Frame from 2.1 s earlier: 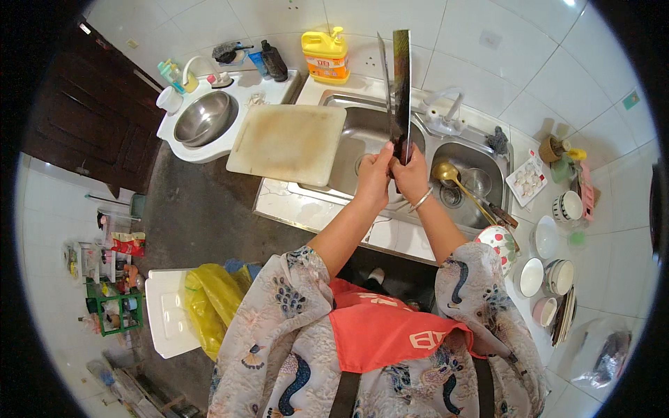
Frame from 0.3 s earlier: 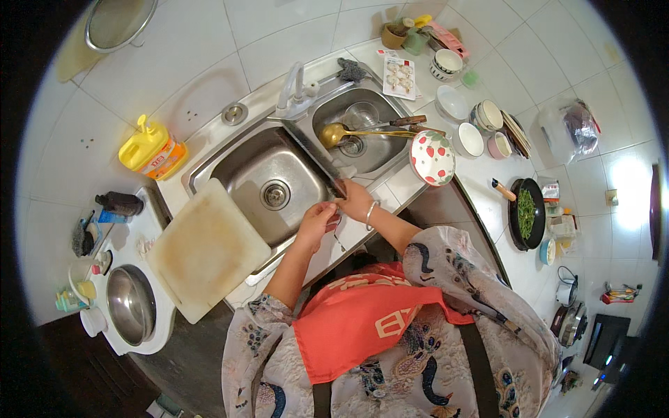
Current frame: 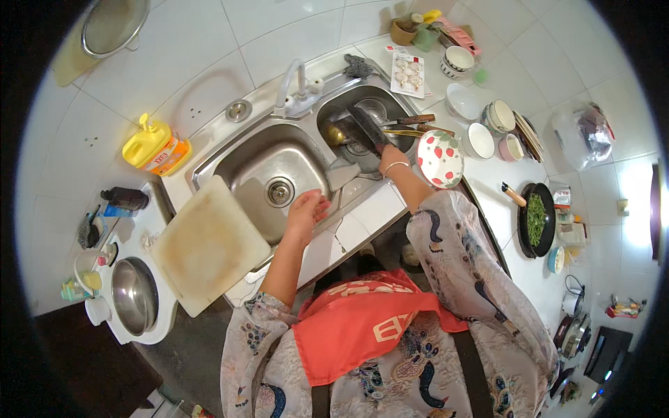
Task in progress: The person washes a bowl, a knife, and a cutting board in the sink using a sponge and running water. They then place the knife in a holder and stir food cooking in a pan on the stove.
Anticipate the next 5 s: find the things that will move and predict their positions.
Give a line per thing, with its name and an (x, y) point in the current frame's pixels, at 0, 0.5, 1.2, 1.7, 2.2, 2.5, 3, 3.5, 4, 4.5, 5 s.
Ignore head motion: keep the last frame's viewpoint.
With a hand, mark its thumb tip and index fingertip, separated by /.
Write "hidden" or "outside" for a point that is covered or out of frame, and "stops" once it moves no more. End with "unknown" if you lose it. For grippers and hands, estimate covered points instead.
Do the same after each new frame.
cream plastic cutting board: (209, 245) (209, 245) (209, 245) (215, 246) (248, 225) (260, 212) (263, 210) (256, 211) (253, 216) (303, 191) (335, 158)
dark cleaver with wooden handle: (370, 130) (359, 129) (353, 134) stops
slim kitchen knife: (353, 132) (343, 134) stops
grey steel wool scrubber: (358, 67) (358, 67) (358, 67) (358, 67) (358, 67) (358, 67) (351, 66) (322, 86) (287, 113) (343, 120) (400, 109)
left hand: (316, 194)/(320, 193) (270, 213)/(275, 210) (177, 267)/(176, 263) (180, 286)/(188, 289) (209, 261)/(210, 255) (234, 251)/(230, 247) (231, 249)/(241, 248) (246, 244)/(235, 239) (232, 271)/(225, 261) (242, 251)/(250, 245) (274, 191)/(279, 190)
right hand: (383, 158)/(388, 153) (374, 150)/(376, 145) (307, 162)/(308, 159) (246, 198)/(253, 197) (283, 177)/(291, 177) (306, 159)/(306, 159) (351, 84)/(349, 70) (280, 117)/(289, 104) (281, 116)/(286, 106) (332, 132)/(342, 125) (387, 116)/(392, 109)

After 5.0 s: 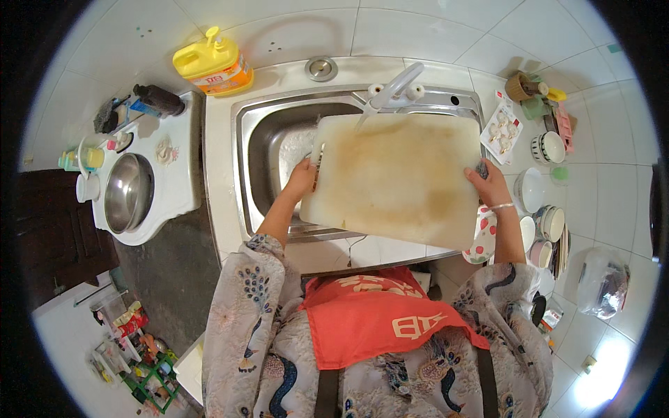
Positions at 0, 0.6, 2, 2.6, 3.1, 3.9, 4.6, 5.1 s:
cream plastic cutting board: (395, 178) (366, 131) (383, 161) (278, 190) (293, 191) (291, 196) (269, 191) (269, 191)
grey steel wool scrubber: (482, 170) (450, 156) (469, 155) (337, 135) (355, 129) (339, 141) (284, 108) (230, 69)
left hand: (316, 167)/(320, 167) (267, 104)/(281, 107) (297, 150)/(299, 148) (204, 225)/(209, 222) (243, 222)/(240, 216) (256, 215)/(230, 206) (201, 103)/(197, 79) (200, 54)/(218, 36)
right hand: (467, 171)/(474, 163) (437, 152)/(445, 142) (454, 155)/(462, 146) (326, 142)/(338, 130) (353, 130)/(358, 122) (342, 141)/(351, 124) (287, 108)/(296, 100) (231, 71)/(236, 68)

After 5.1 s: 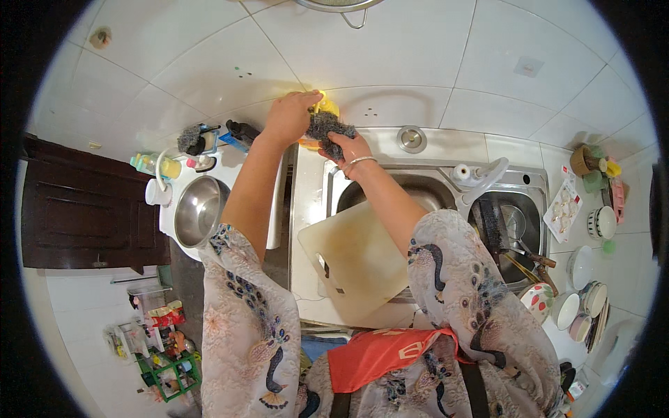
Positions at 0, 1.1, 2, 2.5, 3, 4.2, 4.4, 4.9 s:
cream plastic cutting board: (355, 258) (369, 252) (372, 251) (366, 265) (367, 269) (363, 258) stops
grey steel wool scrubber: (329, 132) (354, 216) (425, 210) (429, 244) (378, 278) (389, 206) (329, 227) (294, 230)
left hand: (301, 111)/(318, 95) (325, 276)/(327, 269) (323, 272)/(328, 268) (325, 269)/(330, 265) (321, 267)/(333, 261) (315, 272)/(326, 260) stops
right hand: (330, 134)/(333, 129) (366, 229)/(361, 219) (414, 221)/(414, 216) (416, 257)/(421, 251) (377, 296)/(378, 282) (382, 223)/(380, 214) (344, 236)/(341, 229) (310, 247)/(297, 237)

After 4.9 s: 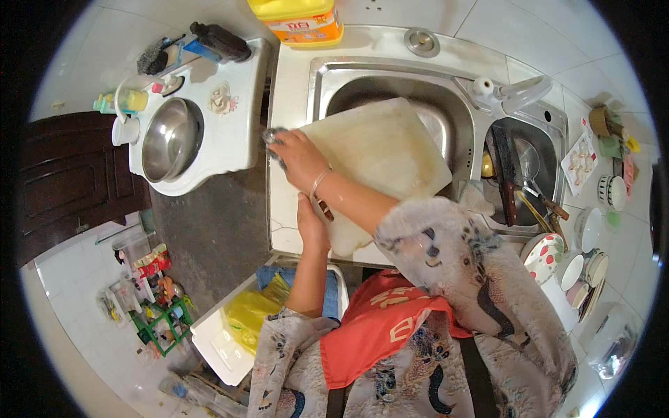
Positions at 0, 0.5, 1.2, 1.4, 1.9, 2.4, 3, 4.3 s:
grey steel wool scrubber: (274, 140) (305, 150) (417, 111) (298, 141) (322, 135) (353, 157) (388, 152) (408, 143)
left hand: (302, 193)/(315, 183) (301, 189)/(316, 181) (299, 190)/(315, 179) (297, 190)/(313, 179) (295, 191)/(312, 181) (296, 185)/(316, 177) (294, 181)/(316, 174) (299, 179)/(321, 170)
right hand: (293, 160)/(277, 149) (328, 176)/(305, 155) (406, 121)/(407, 110) (321, 154)/(309, 141) (337, 146)/(330, 134) (369, 174)/(363, 157) (389, 176)/(389, 163) (396, 156)/(398, 144)

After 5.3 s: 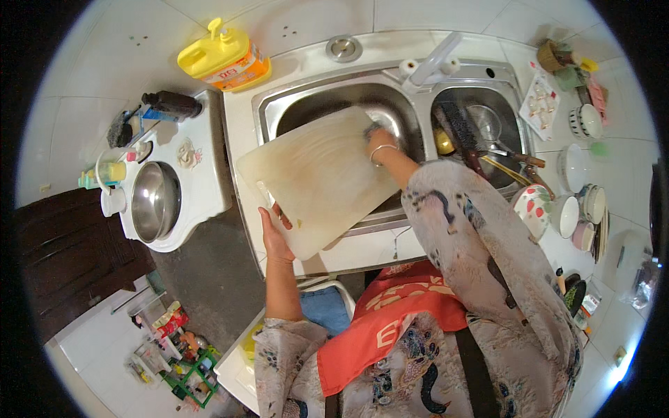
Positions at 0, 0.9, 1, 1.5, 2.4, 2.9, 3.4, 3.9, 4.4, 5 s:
cream plastic cutting board: (319, 178) (320, 151) (321, 153) (314, 154) (320, 177) (318, 172) (296, 165) (291, 159) (375, 189) (436, 153)
grey steel wool scrubber: (373, 132) (349, 107) (341, 113) (393, 101) (372, 104) (347, 149) (355, 139) (377, 122) (460, 126) (534, 151)
left hand: (264, 208)/(284, 197) (289, 214)/(276, 190) (289, 214)/(277, 190) (285, 215)/(278, 191) (301, 247)/(296, 216) (303, 251)/(291, 218) (297, 250)/(280, 218) (288, 247)/(269, 214) (261, 220)/(290, 212) (343, 150)/(352, 152)
right hand: (370, 139)/(370, 133) (354, 132)/(353, 114) (354, 130)/(352, 113) (380, 109)/(384, 91) (370, 115)/(373, 99) (355, 166)/(354, 148) (360, 163)/(360, 148) (376, 140)/(378, 125) (447, 131)/(438, 134) (518, 146)/(516, 138)

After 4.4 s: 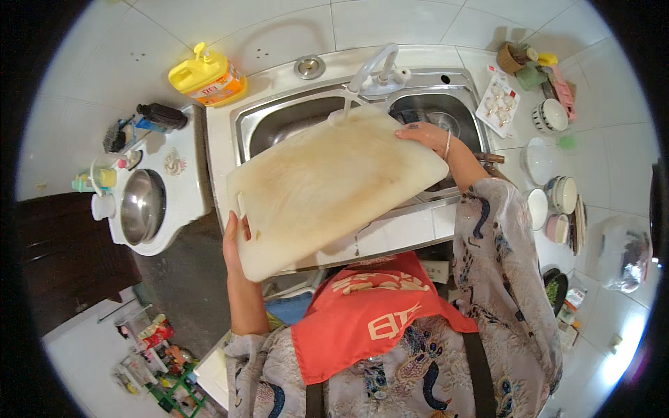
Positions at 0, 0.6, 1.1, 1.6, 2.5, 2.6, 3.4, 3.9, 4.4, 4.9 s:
cream plastic cutting board: (329, 186) (390, 156) (380, 120) (331, 112) (320, 171) (330, 169) (385, 144) (393, 160) (395, 165) (397, 166)
grey steel wool scrubber: (410, 129) (482, 143) (467, 139) (425, 125) (402, 127) (409, 125) (468, 152) (494, 146) (479, 163) (487, 165)
left hand: (231, 212)/(256, 207) (310, 159)/(319, 161) (282, 115)/(302, 118) (221, 120)/(240, 118) (230, 190)/(237, 198) (245, 196)/(251, 200) (307, 139)/(306, 135) (309, 157)/(314, 156) (312, 147)/(318, 152) (331, 109)/(328, 111)
right hand: (396, 133)/(391, 138) (463, 140)/(465, 135) (453, 134)/(455, 125) (410, 122)/(413, 114) (384, 133)/(392, 139) (391, 130)/(398, 137) (451, 147)/(455, 143) (475, 141)/(476, 143) (457, 167)/(451, 157) (465, 170)/(459, 159)

